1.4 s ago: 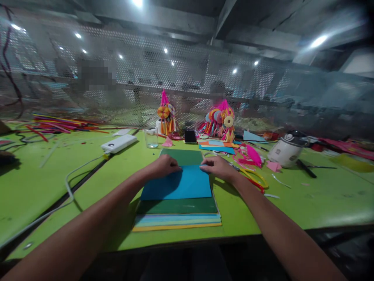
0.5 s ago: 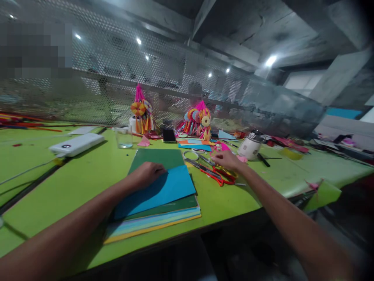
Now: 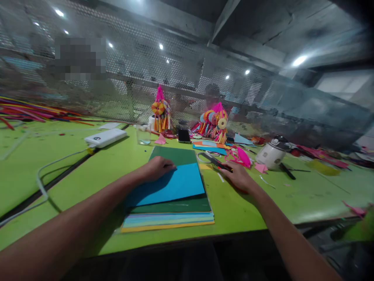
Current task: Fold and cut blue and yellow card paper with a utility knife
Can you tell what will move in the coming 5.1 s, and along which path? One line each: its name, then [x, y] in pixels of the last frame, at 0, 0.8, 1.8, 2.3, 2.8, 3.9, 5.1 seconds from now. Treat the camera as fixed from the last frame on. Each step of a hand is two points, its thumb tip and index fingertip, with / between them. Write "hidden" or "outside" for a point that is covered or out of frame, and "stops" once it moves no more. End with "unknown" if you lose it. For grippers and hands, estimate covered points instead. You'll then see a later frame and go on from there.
red and black utility knife: [216, 162] [219, 172] [216, 184] [218, 191] [219, 192] [217, 194] [211, 198]
left hand: [176, 167]/[172, 173] [174, 166]/[169, 170] [174, 166]/[173, 170] [174, 169]/[173, 171] [181, 174]/[185, 178] [186, 184]/[188, 179] [187, 184]/[188, 180]
right hand: [220, 169]/[219, 168] [221, 178]/[217, 172] [215, 189]/[212, 183] [221, 196]/[215, 190] [221, 197]/[215, 190] [219, 199]/[213, 192] [214, 203]/[209, 196]

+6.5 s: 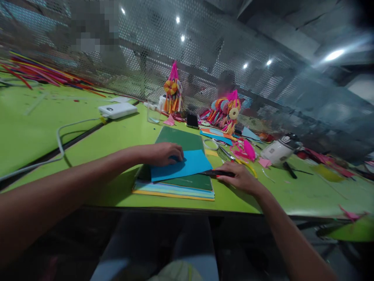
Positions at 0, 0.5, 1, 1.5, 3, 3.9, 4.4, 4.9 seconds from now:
red and black utility knife: [217, 173] [213, 174] [207, 175] [197, 177] [173, 182] [196, 175] [217, 157] [220, 159]
right hand: [218, 178]/[213, 171] [215, 179]/[210, 173] [210, 180]/[204, 173] [203, 181]/[196, 174] [182, 186]/[177, 180] [202, 178]/[197, 170] [216, 156]/[217, 155] [202, 155]/[204, 155]

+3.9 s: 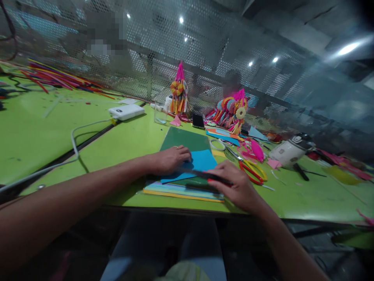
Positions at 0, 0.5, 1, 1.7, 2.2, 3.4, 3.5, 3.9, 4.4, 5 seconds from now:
blue card paper: [192, 165] [192, 166] [192, 164] [182, 167] [188, 161] [177, 144] [176, 144] [176, 145] [181, 136] [181, 140]
red and black utility knife: [206, 176] [225, 157] [229, 160] [239, 167] stops
left hand: [186, 162]/[190, 164] [187, 168]/[190, 164] [186, 168]/[190, 164] [205, 137]/[201, 139] [202, 133]/[199, 139] [174, 127]/[177, 131] [174, 127]/[177, 131] [174, 130]/[175, 131] [176, 129]/[179, 124] [176, 128]/[179, 126]
right hand: [211, 179]/[206, 170] [224, 156]/[224, 155] [210, 155]/[211, 156] [210, 135]/[209, 140] [213, 128]/[208, 129] [186, 162]/[182, 167] [186, 163]/[182, 168] [187, 163]/[182, 168] [199, 153]/[193, 146] [196, 157]/[188, 155]

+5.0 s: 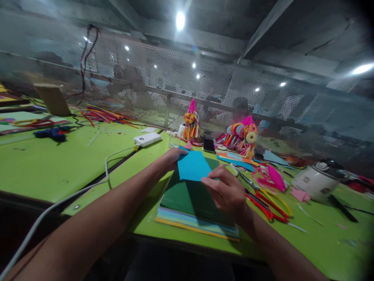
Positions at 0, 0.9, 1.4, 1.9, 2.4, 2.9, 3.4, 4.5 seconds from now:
blue card paper: [193, 165] [204, 177] [204, 178] [205, 177] [206, 178] [207, 179] [209, 176] [204, 185]
left hand: [189, 153]/[192, 151] [209, 173]/[214, 162] [211, 174]/[216, 164] [212, 172]/[216, 164] [212, 172]/[216, 165] [210, 173]/[216, 163] [212, 170]/[208, 164] [198, 199]/[200, 200]
right hand: [208, 185]/[200, 182] [215, 166]/[213, 169] [213, 166]/[216, 159] [213, 167]/[212, 165] [213, 168]/[214, 168] [213, 168]/[215, 170] [216, 164]/[218, 168] [204, 176]/[205, 177]

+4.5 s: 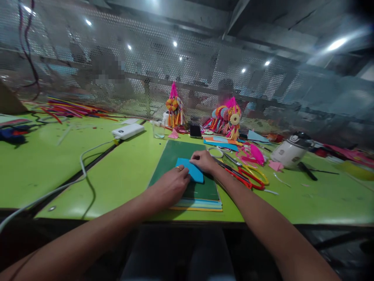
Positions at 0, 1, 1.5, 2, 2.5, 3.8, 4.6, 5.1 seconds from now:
blue card paper: [191, 170] [190, 170] [189, 168] [189, 170] [189, 171] [191, 178] [192, 177] [192, 182]
left hand: [184, 184]/[186, 184] [187, 187]/[183, 190] [187, 186]/[184, 189] [185, 189]/[183, 191] [175, 186]/[173, 189] [174, 185]/[174, 188] [179, 175]/[174, 179] [187, 174]/[184, 169]
right hand: [190, 162]/[191, 163] [190, 161]/[190, 162] [193, 183]/[191, 179] [196, 196]/[194, 183] [200, 194]/[198, 184] [199, 174]/[201, 169] [202, 170]/[204, 171] [200, 172]/[202, 170]

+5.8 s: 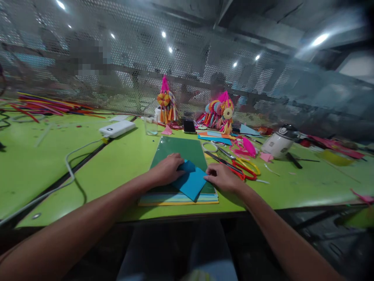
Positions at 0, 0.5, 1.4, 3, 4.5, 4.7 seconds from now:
blue card paper: [190, 180] [182, 166] [183, 155] [181, 168] [184, 165] [184, 162]
left hand: [184, 172]/[181, 171] [185, 156]/[182, 154] [185, 154]/[184, 151] [182, 155]/[179, 154] [180, 151]/[180, 153] [177, 148]/[179, 150]
right hand: [205, 178]/[208, 179] [201, 157]/[204, 161] [189, 153]/[189, 149] [187, 163]/[187, 147] [228, 162]/[230, 166] [225, 164]/[227, 163]

